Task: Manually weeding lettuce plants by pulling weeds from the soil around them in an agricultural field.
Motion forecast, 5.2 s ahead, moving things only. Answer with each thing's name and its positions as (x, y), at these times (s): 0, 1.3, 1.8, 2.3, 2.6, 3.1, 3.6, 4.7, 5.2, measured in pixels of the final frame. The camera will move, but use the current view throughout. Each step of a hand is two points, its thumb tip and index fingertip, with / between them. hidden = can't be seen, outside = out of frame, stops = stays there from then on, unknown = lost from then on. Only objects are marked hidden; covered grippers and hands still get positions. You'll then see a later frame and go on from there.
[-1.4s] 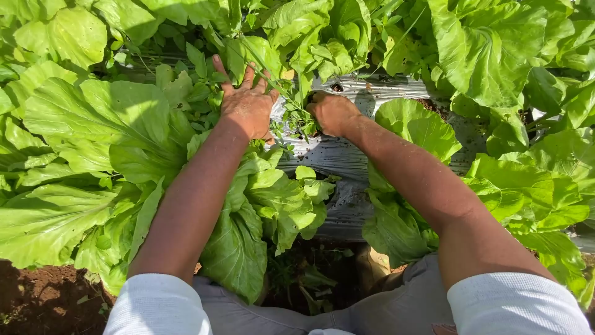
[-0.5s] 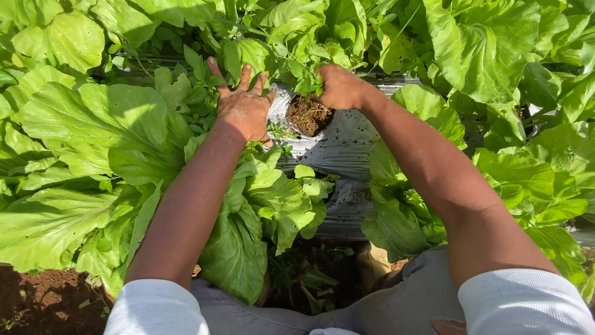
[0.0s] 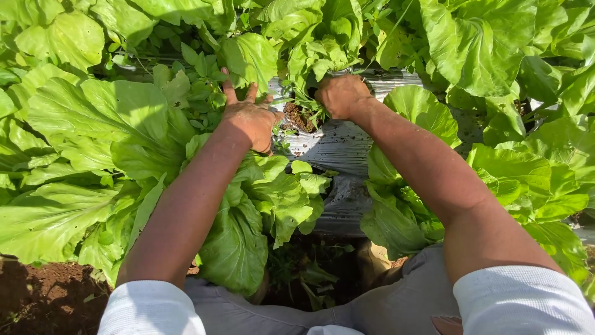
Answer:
leafy weed clump with roots: (305, 97) (278, 94) (310, 171) (280, 279) (271, 286) stops
long-stemmed green weed bunch: hidden (225, 180) (225, 180) (225, 180) (225, 180) (230, 175) (222, 195) (216, 195) (242, 150)
left hand: (253, 140)/(283, 113) (202, 221)/(207, 198) (202, 240)/(215, 205) (194, 231)/(210, 208) (185, 219)/(205, 207) (166, 252)/(188, 218) (160, 248)/(177, 222) (157, 263)/(179, 222) (159, 256)/(177, 220)
right hand: (331, 98)/(340, 109) (293, 117)/(278, 116) (339, 183)/(337, 182) (315, 288)/(307, 278) (297, 229)/(298, 226) (271, 176)/(275, 169) (241, 185)/(244, 183) (242, 199)/(235, 193) (240, 165)/(241, 167)

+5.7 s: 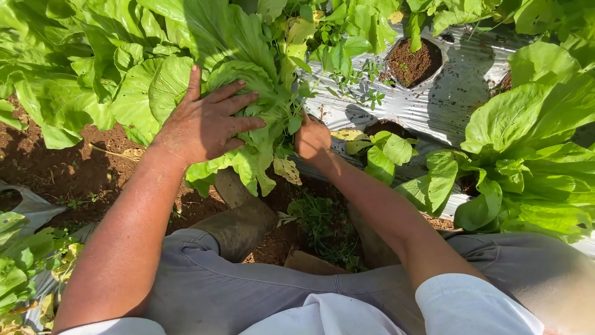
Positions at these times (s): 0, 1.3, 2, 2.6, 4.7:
long-stemmed green weed bunch: (302, 102) (309, 222) (316, 223) stops
weed bunch with yellowed leaves: hidden (287, 88) (287, 88) (287, 88) (260, 103)
left hand: (241, 147)/(262, 126) (244, 127)/(267, 108) (258, 130)/(269, 94) (267, 122)/(297, 102) (265, 74)/(278, 48)
right hand: (299, 136)/(292, 135) (345, 220)/(346, 220) (291, 135)/(288, 135) (279, 134)/(280, 134) (282, 140)/(272, 116)

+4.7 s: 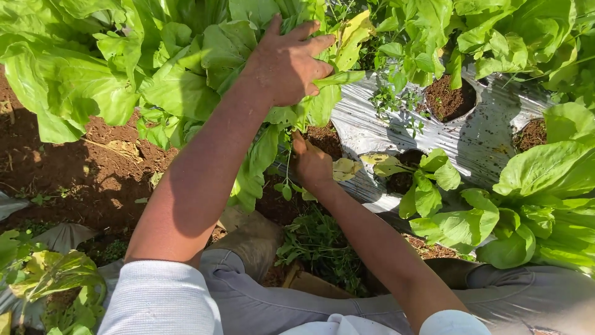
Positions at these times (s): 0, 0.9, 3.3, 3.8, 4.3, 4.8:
weed bunch with yellowed leaves: (302, 126) (306, 125) (363, 168) (380, 150) (378, 127) (370, 112)
left hand: (313, 97)/(329, 70) (316, 90)/(328, 66) (318, 114)/(327, 86) (316, 192)/(323, 154) (358, 157)/(336, 90) (318, 186)/(295, 129)
right hand: (299, 158)/(291, 132) (283, 142)/(287, 138) (348, 185)/(342, 164) (330, 159)/(331, 137) (320, 164)/(319, 147) (308, 131)/(323, 123)

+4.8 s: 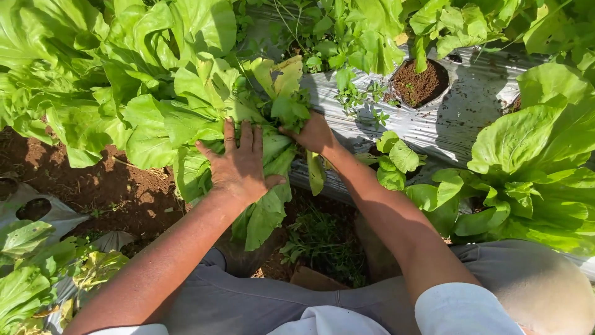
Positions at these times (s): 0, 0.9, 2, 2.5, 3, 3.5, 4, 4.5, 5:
weed bunch with yellowed leaves: (292, 107) (316, 99) (307, 78) (275, 98) (315, 96) (305, 237) (318, 243) stops
left hand: (282, 179)/(256, 132) (277, 183)/(252, 135) (278, 184)/(256, 133) (273, 185)/(253, 137) (267, 178)/(252, 130) (270, 177)/(252, 127) (274, 186)/(249, 139) stops
right hand: (276, 132)/(296, 123) (310, 110)/(319, 123) (300, 102)/(307, 101) (276, 116)/(283, 116) (318, 126)/(326, 133) (330, 241)/(341, 238) (258, 118)/(250, 102) (254, 121)/(245, 124) (262, 105)/(254, 108)

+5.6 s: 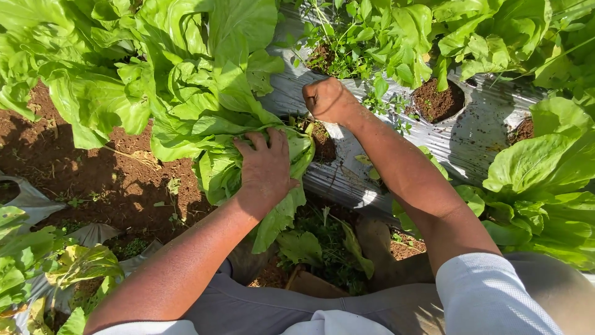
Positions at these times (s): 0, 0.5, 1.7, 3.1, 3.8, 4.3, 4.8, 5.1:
small weed sprigs: (386, 106) (386, 106) (370, 90) (366, 94) (415, 111) (363, 109) (317, 87) (320, 91)
left hand: (298, 185)/(279, 134) (297, 184)/(280, 132) (314, 149)/(333, 129) (317, 169)/(325, 131) (318, 166)/(327, 131) (321, 168)/(307, 120) (317, 168)/(304, 123) (315, 170)/(304, 124)
right hand: (310, 104)/(309, 111) (300, 123)/(298, 126) (375, 111)/(379, 113) (372, 110)/(378, 116) (423, 127)/(431, 127) (364, 119)/(361, 110) (317, 97)/(318, 91) (331, 101)/(325, 87)

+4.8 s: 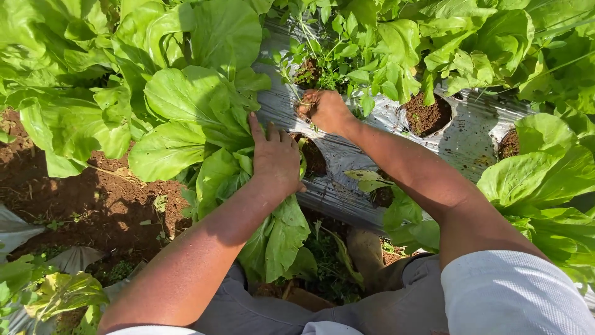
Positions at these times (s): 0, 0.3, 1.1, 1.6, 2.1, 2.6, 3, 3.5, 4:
small weed sprigs: (305, 106) (308, 109) (327, 203) (330, 253) hidden hidden hidden hidden hidden
bushy green weed clump: (337, 58) (337, 58) (337, 58) (344, 65) (322, 74) (341, 59) (318, 67) (322, 65) (310, 68)
right hand: (305, 115)/(306, 108) (319, 117)/(313, 103) (327, 201)/(327, 197) (348, 103)/(358, 104) (335, 106)/(335, 108) (366, 68)/(376, 74) (353, 89)/(350, 88) (351, 100)/(348, 96) (340, 95)/(335, 93)

